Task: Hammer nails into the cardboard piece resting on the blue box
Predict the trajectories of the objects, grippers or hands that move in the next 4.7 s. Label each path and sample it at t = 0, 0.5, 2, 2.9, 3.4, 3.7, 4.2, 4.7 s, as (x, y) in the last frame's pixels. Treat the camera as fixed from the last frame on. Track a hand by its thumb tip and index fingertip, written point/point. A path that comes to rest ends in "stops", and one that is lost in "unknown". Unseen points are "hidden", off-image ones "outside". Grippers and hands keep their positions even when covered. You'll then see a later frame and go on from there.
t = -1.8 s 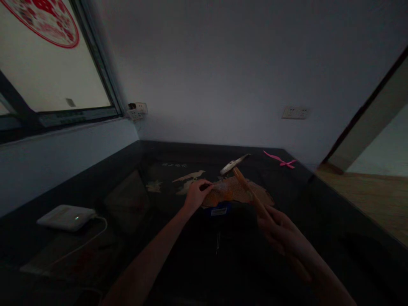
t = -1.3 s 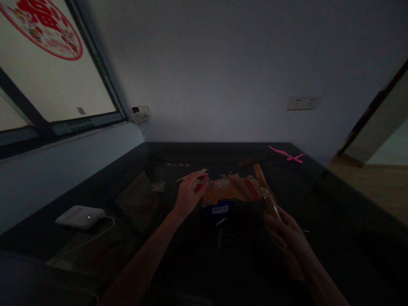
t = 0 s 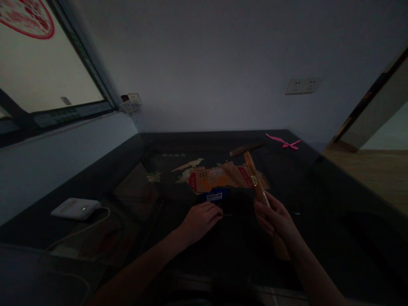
wooden-handled hammer: (257, 184) (257, 184) (253, 187) (240, 184) (239, 181) stops
thin metal nail: (226, 215) (226, 216) (214, 166) (209, 174) stops
left hand: (220, 217)/(222, 216) (221, 213)/(222, 212) (209, 172)/(214, 165) (209, 173)/(210, 171) stops
right hand: (254, 202)/(253, 197) (255, 202)/(254, 197) (252, 202)/(248, 191) (243, 202)/(237, 187) (243, 201)/(235, 182) (242, 203)/(234, 188) (240, 203)/(235, 186) (240, 202)/(235, 185)

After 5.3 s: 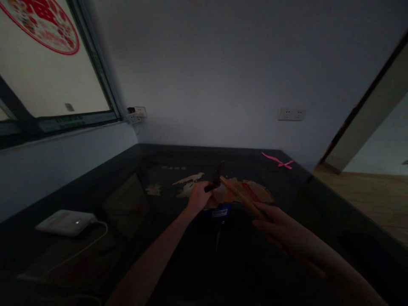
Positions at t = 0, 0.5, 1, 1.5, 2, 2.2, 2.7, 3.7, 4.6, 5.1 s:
wooden-handled hammer: (247, 203) (247, 199) (248, 198) (246, 200) (245, 202) (246, 199) (249, 196) (260, 201) stops
left hand: (215, 189)/(215, 187) (215, 189)/(216, 188) (215, 189)/(216, 188) (215, 188)/(215, 187) (215, 190)/(215, 185) (215, 189)/(214, 185) (215, 189)/(215, 186) (219, 217)/(223, 215) (209, 231)/(211, 230) (213, 226)/(214, 225)
right hand: (252, 222)/(245, 213) (252, 220)/(245, 210) (253, 219)/(246, 210) (252, 222)/(245, 213) (251, 222)/(243, 211) (252, 221)/(244, 211) (254, 217)/(247, 203) (262, 217)/(257, 208) (261, 218)/(253, 206) (260, 219)/(252, 204)

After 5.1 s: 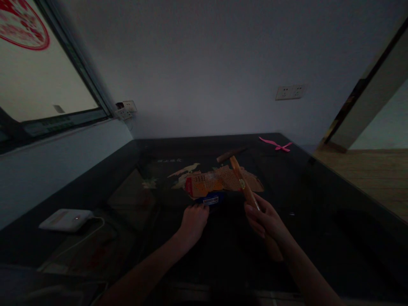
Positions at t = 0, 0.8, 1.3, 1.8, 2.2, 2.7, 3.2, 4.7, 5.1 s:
wooden-handled hammer: (245, 188) (245, 188) (245, 188) (244, 188) (239, 190) (239, 182) (234, 185) stops
thin metal nail: hidden (216, 208) (207, 184) (207, 176) (208, 177) stops
left hand: (204, 214)/(206, 213) (218, 217)/(222, 207) (207, 186)/(206, 176) (207, 174)/(207, 174) (207, 176)/(207, 175) stops
right hand: (245, 205)/(239, 191) (245, 205)/(240, 193) (243, 205)/(239, 192) (244, 204)/(239, 193) (238, 207)/(236, 194) (239, 202)/(236, 187) (236, 208)/(231, 190) (238, 211)/(234, 195) (238, 209)/(234, 194)

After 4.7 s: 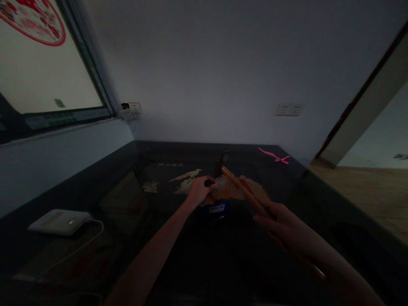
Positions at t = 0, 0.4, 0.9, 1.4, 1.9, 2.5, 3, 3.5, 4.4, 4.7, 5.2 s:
wooden-handled hammer: (247, 194) (248, 194) (246, 197) (245, 200) (246, 199) (247, 196) (245, 201) (247, 199) (250, 194) (258, 195) (259, 195)
right hand: (253, 219)/(245, 203) (252, 217)/(245, 202) (252, 220)/(244, 204) (250, 221)/(243, 208) (250, 220)/(244, 207) (250, 219)/(245, 204) (250, 221)/(243, 207) (251, 220)/(245, 205) (252, 214)/(246, 200) (257, 213)/(255, 209) (260, 213)/(259, 211)

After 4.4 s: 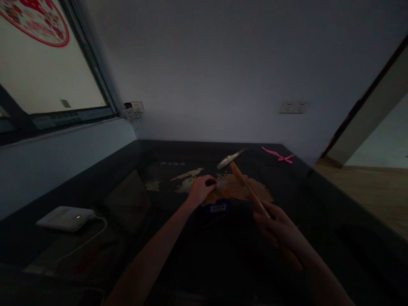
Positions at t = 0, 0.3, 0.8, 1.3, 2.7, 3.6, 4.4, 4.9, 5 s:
wooden-handled hammer: (251, 194) (259, 195) (260, 195) (256, 197) (256, 197) stops
thin metal nail: (218, 220) (218, 220) (218, 220) (218, 220) hidden (223, 213) (222, 197) (221, 185) (219, 180)
left hand: (216, 185)/(217, 183) (219, 186)/(218, 180) (213, 186)/(213, 180) (214, 184)/(213, 178) (219, 220)/(219, 221) (223, 222)/(226, 221) (235, 236)/(240, 231) (221, 183)/(220, 183) (219, 176)/(218, 176)
right hand: (252, 214)/(247, 199) (258, 213)/(256, 209) (261, 213)/(260, 211) (257, 215)/(250, 201) stops

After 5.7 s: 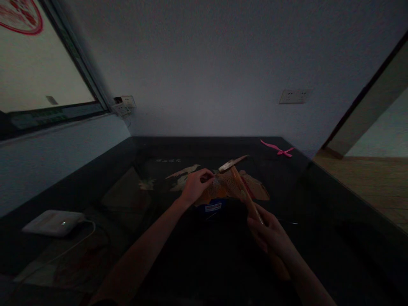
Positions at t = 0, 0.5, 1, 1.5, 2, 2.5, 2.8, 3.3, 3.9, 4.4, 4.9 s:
wooden-handled hammer: (247, 198) (252, 189) (248, 190) (245, 196) (242, 200) (243, 201) (243, 201) (242, 202) (247, 198) (244, 200) (245, 203)
right hand: (246, 217)/(243, 201) (254, 213)/(250, 193) (250, 218)/(246, 196) (249, 223)/(244, 202) (246, 226)/(239, 204) (248, 225)/(241, 204) (248, 227)/(241, 206) (247, 229)/(239, 205) (251, 226)/(245, 202) (249, 227)/(242, 205) (248, 227)/(241, 206)

